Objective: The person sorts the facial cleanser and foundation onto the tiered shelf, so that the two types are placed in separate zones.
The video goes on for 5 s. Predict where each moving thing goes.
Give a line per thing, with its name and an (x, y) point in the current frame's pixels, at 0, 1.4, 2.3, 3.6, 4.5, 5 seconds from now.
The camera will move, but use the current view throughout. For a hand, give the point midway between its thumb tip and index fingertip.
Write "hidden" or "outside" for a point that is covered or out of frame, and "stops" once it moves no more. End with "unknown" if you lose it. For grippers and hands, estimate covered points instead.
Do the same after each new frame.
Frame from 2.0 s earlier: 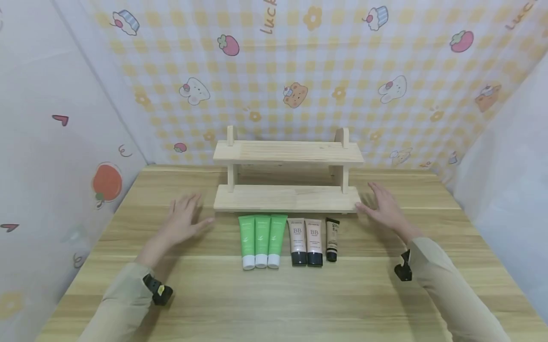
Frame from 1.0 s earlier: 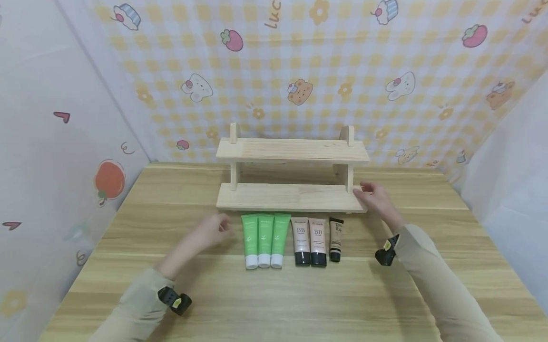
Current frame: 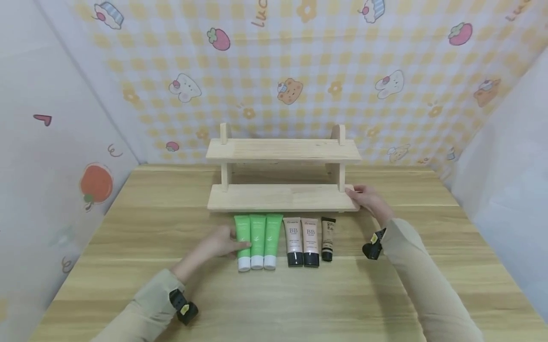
green facial cleanser tube: (243, 242) (245, 240) (267, 211) (296, 170) (317, 135) (329, 128)
left hand: (241, 248) (243, 246) (264, 217) (294, 173) (316, 139) (327, 129)

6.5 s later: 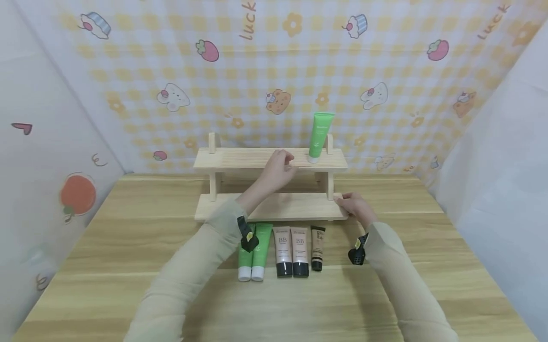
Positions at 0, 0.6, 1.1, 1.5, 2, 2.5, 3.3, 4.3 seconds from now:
green facial cleanser tube: (245, 258) (245, 258) (245, 258) (243, 251) (245, 252) (245, 252) (243, 254) (257, 223)
left hand: (292, 163) (270, 191) (249, 221) (240, 242) (249, 256) (247, 259) (239, 262) (255, 229)

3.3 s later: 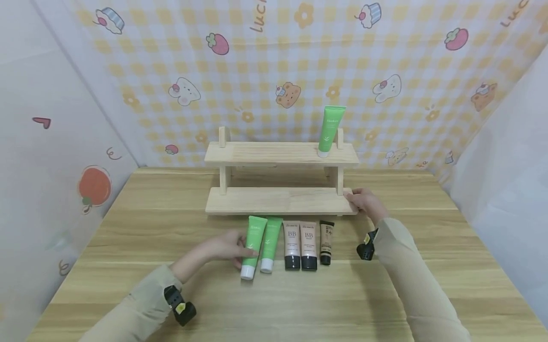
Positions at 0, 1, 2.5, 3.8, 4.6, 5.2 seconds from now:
green facial cleanser tube: (253, 247) (267, 216) (278, 175) (277, 137) (284, 130) (284, 130)
left hand: (249, 255) (264, 223) (275, 181) (275, 142) (282, 136) (281, 138)

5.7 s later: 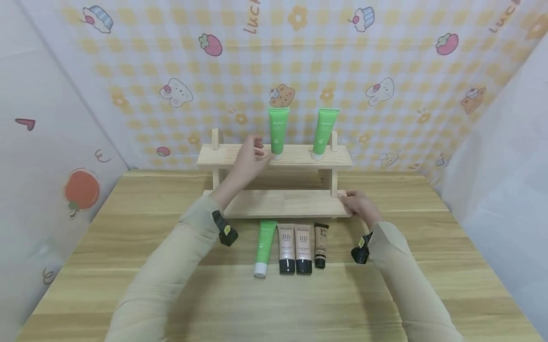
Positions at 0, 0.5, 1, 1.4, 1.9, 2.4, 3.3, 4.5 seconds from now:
green facial cleanser tube: (265, 248) (265, 248) (265, 248) (265, 248) (265, 248) (265, 248) (268, 249) (264, 236)
left hand: (264, 147) (258, 163) (253, 188) (257, 214) (259, 232) (262, 251) (269, 254) (261, 244)

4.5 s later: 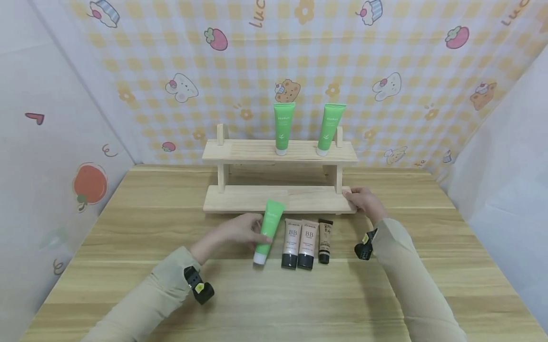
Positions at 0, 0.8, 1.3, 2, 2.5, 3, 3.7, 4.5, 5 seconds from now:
green facial cleanser tube: (268, 232) (263, 208) (260, 190) (255, 169) (246, 151) (242, 136) (234, 128) stops
left hand: (265, 239) (260, 216) (258, 195) (253, 172) (245, 154) (240, 141) (232, 131) (224, 143) (237, 162)

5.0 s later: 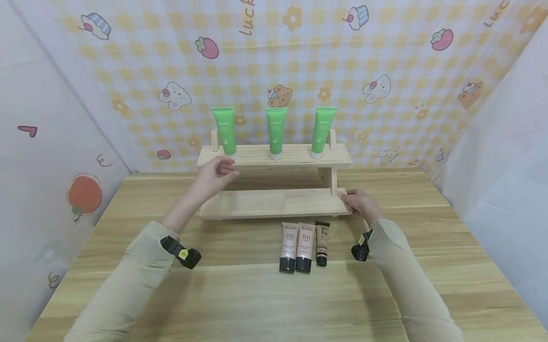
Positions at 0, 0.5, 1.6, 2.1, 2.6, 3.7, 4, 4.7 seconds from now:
beige BB cream tube with black cap: (289, 247) (289, 247) (289, 247) (289, 247) (289, 246) (291, 244) (295, 241) (306, 226)
left hand: (231, 167) (248, 184) (276, 227) (283, 235) (287, 246) (289, 248) (292, 242) (305, 228)

